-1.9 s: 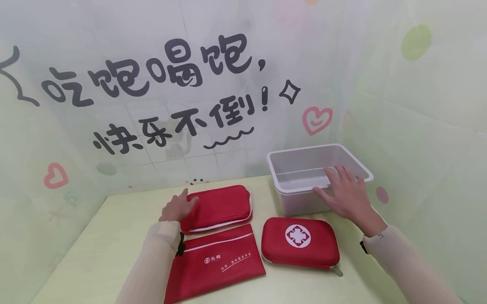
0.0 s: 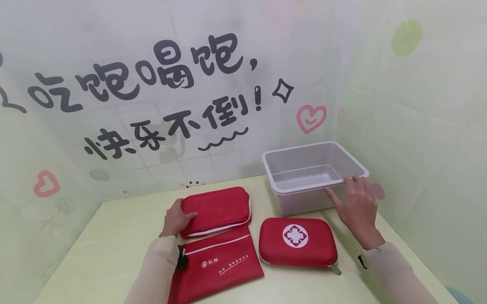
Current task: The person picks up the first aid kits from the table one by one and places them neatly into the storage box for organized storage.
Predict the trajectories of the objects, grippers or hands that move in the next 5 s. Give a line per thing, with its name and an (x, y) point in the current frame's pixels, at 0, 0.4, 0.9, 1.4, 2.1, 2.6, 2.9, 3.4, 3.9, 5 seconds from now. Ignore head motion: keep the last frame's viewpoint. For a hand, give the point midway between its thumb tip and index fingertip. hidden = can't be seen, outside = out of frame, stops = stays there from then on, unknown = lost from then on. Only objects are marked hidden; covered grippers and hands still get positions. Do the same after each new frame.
soft red first aid bag with white zipper: (215, 210) (220, 210) (225, 208) (221, 204) (219, 177) (237, 165) (255, 164) (277, 162) (288, 162) (299, 171)
left hand: (183, 207) (186, 204) (186, 199) (181, 193) (173, 172) (191, 161) (209, 157) (231, 152) (245, 151) (268, 156)

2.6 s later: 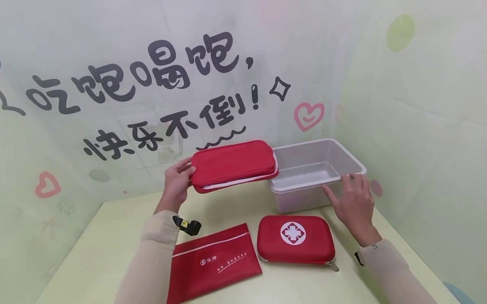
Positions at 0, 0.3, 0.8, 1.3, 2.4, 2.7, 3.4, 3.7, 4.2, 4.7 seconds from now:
soft red first aid bag with white zipper: (234, 165) (252, 164) (273, 163) (285, 162) (296, 171) (296, 172) (302, 179) stops
left hand: (188, 162) (206, 158) (228, 152) (241, 151) (265, 155) (269, 156) (279, 155) (276, 154) (248, 154) (220, 168)

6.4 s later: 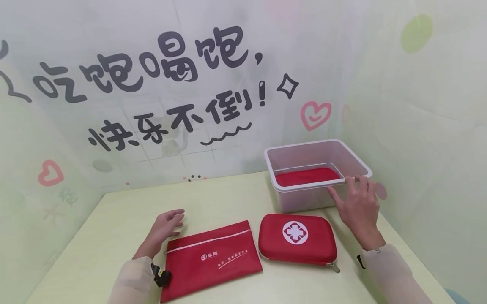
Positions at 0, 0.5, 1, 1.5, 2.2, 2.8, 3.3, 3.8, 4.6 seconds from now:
flat red zip pouch with white lettering: (213, 258) (213, 258) (213, 258) (215, 256) (215, 253) (215, 244) (209, 222) (207, 211) (216, 180)
left hand: (177, 213) (170, 222) (176, 231) (183, 238) (184, 233) (180, 224) (171, 208) (168, 196) (174, 168)

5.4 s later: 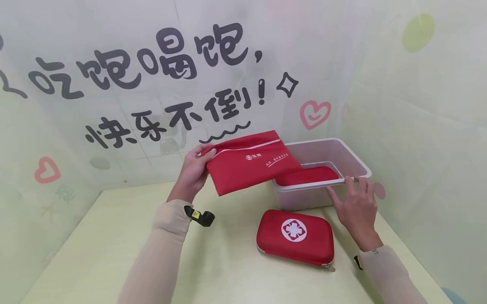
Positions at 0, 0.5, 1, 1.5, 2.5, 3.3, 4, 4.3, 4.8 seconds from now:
flat red zip pouch with white lettering: (251, 161) (271, 158) (279, 158) (288, 161) (299, 163) (302, 166) (299, 169) stops
left hand: (209, 147) (230, 143) (240, 142) (252, 141) (273, 141) (282, 148) (276, 157) (278, 160) (283, 168)

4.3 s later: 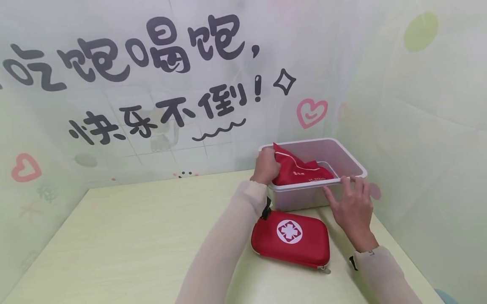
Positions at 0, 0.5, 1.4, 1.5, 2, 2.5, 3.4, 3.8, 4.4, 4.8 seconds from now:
left hand: (274, 160) (280, 168) (255, 165) (248, 169) (245, 191) (250, 200) (263, 214) (264, 215) (263, 215) (260, 214)

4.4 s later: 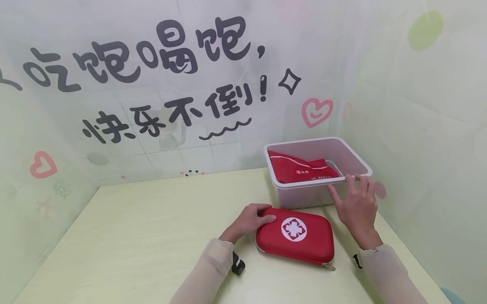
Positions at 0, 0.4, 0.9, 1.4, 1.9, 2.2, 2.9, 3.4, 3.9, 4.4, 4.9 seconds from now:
hard red first aid case with white cross emblem: (295, 235) (293, 236) (280, 237) (265, 232) (251, 224) (244, 217) (240, 194) (254, 171) (270, 163) (286, 161) (293, 160)
left hand: (268, 213) (265, 211) (254, 211) (241, 205) (226, 199) (217, 193) (210, 176) (219, 160) (234, 151) (248, 147) (257, 145)

